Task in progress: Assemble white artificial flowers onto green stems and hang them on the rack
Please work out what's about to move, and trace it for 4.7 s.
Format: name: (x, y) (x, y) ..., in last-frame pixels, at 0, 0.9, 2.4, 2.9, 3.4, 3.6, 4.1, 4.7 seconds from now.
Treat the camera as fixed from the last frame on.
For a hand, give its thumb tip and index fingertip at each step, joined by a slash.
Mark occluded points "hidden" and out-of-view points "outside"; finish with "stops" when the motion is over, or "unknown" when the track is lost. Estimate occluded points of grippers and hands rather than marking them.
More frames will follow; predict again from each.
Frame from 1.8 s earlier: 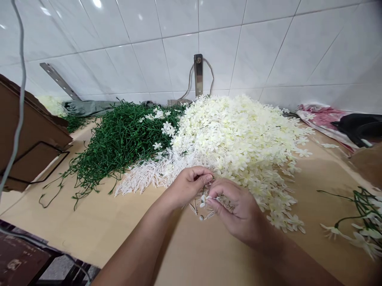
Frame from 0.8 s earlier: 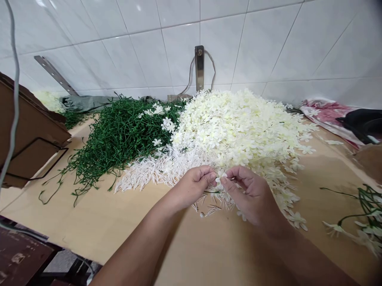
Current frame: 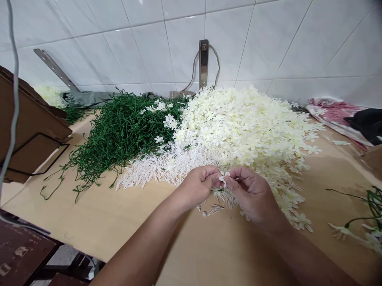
forked green stem: (217, 190) (216, 188) (220, 188) (219, 187) (221, 187) (224, 184) (212, 183) (218, 179)
white artificial flower: (224, 178) (224, 178) (228, 180) (228, 182) (228, 183) (230, 176) (219, 164) (205, 176)
left hand: (223, 175)/(218, 186) (223, 174)/(221, 185) (224, 173)/(221, 188) (225, 177)/(223, 190) (224, 180)/(220, 192) (228, 171)/(223, 185) (218, 161)/(215, 175) (228, 185)/(229, 175)
right hand: (224, 177)/(226, 183) (223, 178)/(229, 178) (228, 180)/(231, 178) (226, 182)/(233, 182) (224, 184)/(234, 184) (228, 177)/(233, 176) (222, 178)/(222, 180) (229, 175)/(228, 174)

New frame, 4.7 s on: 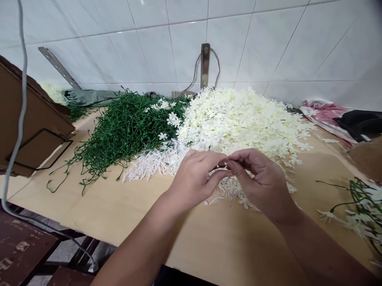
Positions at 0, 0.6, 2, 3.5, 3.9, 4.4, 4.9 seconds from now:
forked green stem: (220, 167) (188, 139) (193, 202) (186, 193) (186, 192) stops
white artificial flower: (208, 166) (194, 178) (195, 211) (202, 215) (203, 217) hidden hidden
white artificial flower: hidden hidden (228, 172) (237, 180) stops
left hand: (229, 171)/(229, 164) (189, 141)/(189, 142) (232, 172)/(225, 168) (242, 180)/(235, 178) (243, 180)/(235, 177) (239, 180)/(238, 174) (235, 181)/(246, 175)
right hand: (230, 163)/(229, 163) (214, 196)/(212, 205) (241, 180)/(240, 184) (246, 181)/(244, 189) (245, 182)/(243, 190) (246, 180)/(244, 183) (241, 179)/(241, 183)

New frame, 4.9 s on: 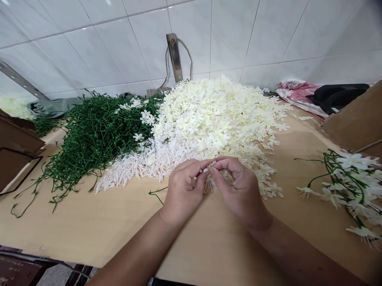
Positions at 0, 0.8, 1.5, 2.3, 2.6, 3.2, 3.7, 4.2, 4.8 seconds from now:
left hand: (207, 172)/(218, 164) (207, 171)/(212, 170) (202, 177)/(204, 179) (206, 176)/(207, 179) (208, 174)/(209, 181) (202, 173)/(201, 182) (203, 174)/(201, 183) (202, 174)/(200, 182) (200, 172)/(200, 178)
right hand: (214, 170)/(213, 173) (216, 169)/(220, 171) (212, 178)/(220, 177) (215, 173)/(217, 178) (215, 174)/(217, 179) (212, 173)/(211, 178) (213, 170)/(212, 178) (212, 170)/(211, 177) (206, 179)/(211, 174)

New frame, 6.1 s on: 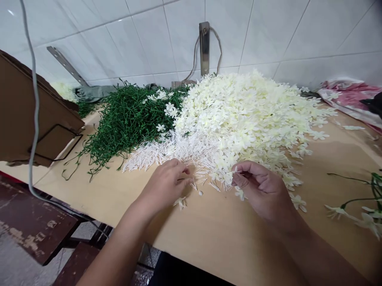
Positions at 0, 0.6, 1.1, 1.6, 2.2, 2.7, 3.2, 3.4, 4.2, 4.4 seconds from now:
forked green stem: (182, 191) (184, 188) (183, 185) (190, 179) (188, 173) (188, 169) (188, 167) (189, 167) (186, 174) (186, 174)
white artificial flower: (181, 203) (186, 204) (194, 198) (198, 188) (195, 185) (196, 182) (198, 180) (199, 175) (195, 185) (196, 187)
white artificial flower: (236, 172) (204, 195) (188, 187) (203, 170) (195, 158) (199, 159) (202, 158) (202, 159) (198, 163) (197, 164)
left hand: (191, 178)/(190, 178) (186, 178)/(187, 180) (191, 170)/(194, 162) (192, 174)/(191, 173) (189, 169)/(191, 166) (186, 165)/(190, 163) (182, 161)/(188, 162) (186, 160)/(190, 160) (193, 160)/(191, 169) (194, 160)/(193, 170)
right hand: (233, 174)/(235, 176) (203, 195)/(202, 196) (184, 186)/(189, 190) (203, 169)/(206, 171) (194, 159)/(199, 161) (198, 159)/(202, 159) (201, 158)/(206, 159) (201, 159)/(206, 160) (199, 162)/(202, 168) (199, 163)/(201, 169)

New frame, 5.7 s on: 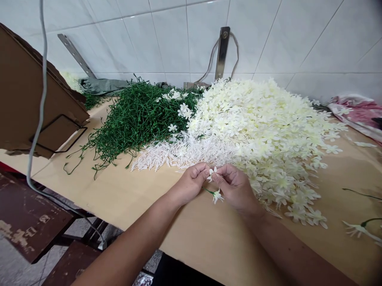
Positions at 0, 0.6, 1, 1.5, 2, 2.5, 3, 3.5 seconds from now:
forked green stem: (207, 185) (223, 173) (367, 210) (230, 218) (228, 217) (227, 217) (231, 215) (228, 219)
white artificial flower: (217, 196) (236, 201) outside (239, 245) (235, 238) (238, 236) (240, 231) (237, 239)
white artificial flower: (213, 174) (253, 170) outside (252, 207) (246, 206) (241, 207) (240, 203) (243, 209)
left hand: (215, 170)/(209, 179) (209, 159)/(213, 177) (235, 182)/(229, 192) (243, 199)/(240, 214) (243, 200)/(239, 214) (242, 200)/(233, 212) (240, 197)/(234, 210) (241, 200)/(234, 212)
right hand: (210, 174)/(217, 179) (258, 168)/(261, 171) outside (253, 206)/(254, 208) (245, 207)/(249, 208) (240, 208)/(242, 210) (236, 203)/(243, 208) (242, 211)/(244, 206)

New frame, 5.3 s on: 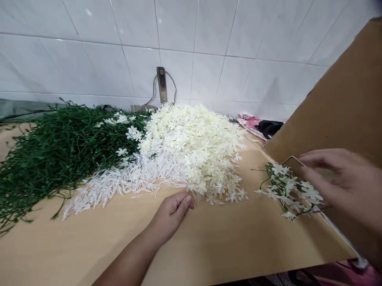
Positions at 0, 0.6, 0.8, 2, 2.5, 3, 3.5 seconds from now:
left hand: (191, 197)/(190, 211) (193, 200)/(192, 212) (193, 199)/(192, 211) (123, 171)/(125, 174) (112, 161)/(114, 160) (114, 149)/(111, 154) (143, 160)/(137, 165)
right hand: (286, 170)/(281, 169) (198, 180)/(202, 172) (179, 174)/(185, 163) (161, 161)/(159, 166) (162, 171)/(160, 170) (169, 160)/(168, 164) (173, 160)/(178, 171)

